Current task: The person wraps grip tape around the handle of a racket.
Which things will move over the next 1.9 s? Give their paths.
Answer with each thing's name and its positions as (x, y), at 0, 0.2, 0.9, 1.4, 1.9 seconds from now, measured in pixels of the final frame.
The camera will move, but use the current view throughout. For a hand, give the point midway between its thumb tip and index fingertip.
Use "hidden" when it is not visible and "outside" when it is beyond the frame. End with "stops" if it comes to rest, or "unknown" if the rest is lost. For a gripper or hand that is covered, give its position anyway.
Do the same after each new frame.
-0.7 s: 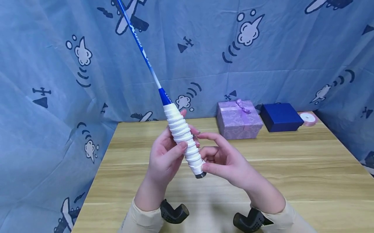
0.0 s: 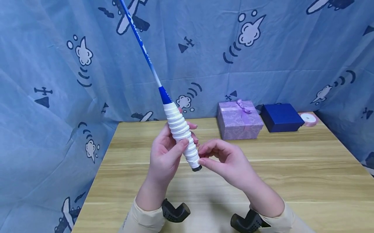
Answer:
blue badminton racket with white grip: (166, 97) (166, 97) (165, 97) (163, 106) (165, 135)
left hand: (192, 125) (192, 125) (195, 126) (197, 131) (195, 149)
right hand: (207, 157) (207, 156) (206, 156) (209, 155) (223, 164)

